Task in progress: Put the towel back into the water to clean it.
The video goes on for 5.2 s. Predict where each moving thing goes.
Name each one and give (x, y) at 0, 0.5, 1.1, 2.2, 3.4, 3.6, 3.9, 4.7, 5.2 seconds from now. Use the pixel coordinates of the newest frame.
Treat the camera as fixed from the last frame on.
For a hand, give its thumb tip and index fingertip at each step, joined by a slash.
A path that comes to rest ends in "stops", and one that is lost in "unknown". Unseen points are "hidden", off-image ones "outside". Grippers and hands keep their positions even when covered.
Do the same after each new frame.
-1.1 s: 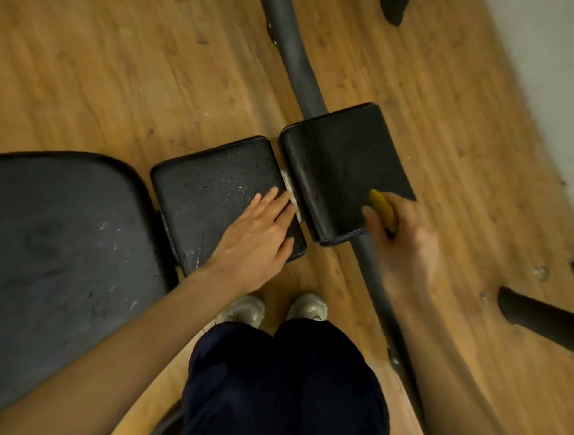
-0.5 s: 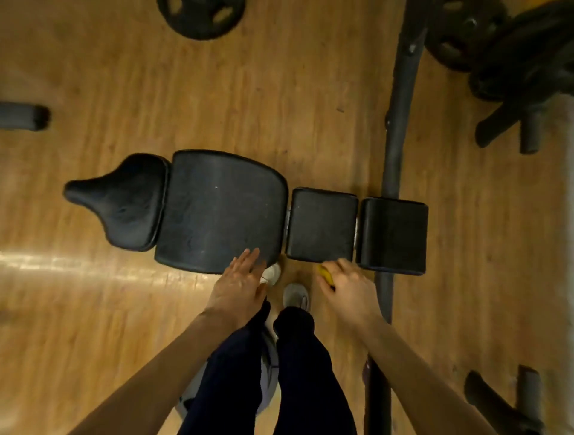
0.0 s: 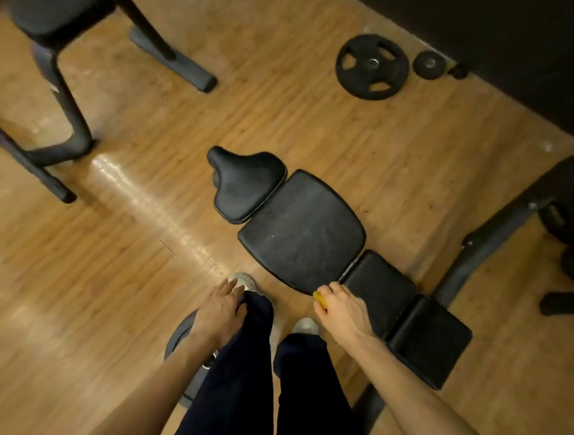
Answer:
yellow towel with black trim: (320, 300) (221, 227) (178, 188) outside outside outside outside outside outside
left hand: (244, 298)/(245, 281) (131, 290)/(133, 289) (48, 267)/(52, 268) outside outside outside outside outside outside
right hand: (318, 317)/(325, 310) (217, 229)/(221, 221) (171, 187)/(180, 189) outside outside outside outside outside outside

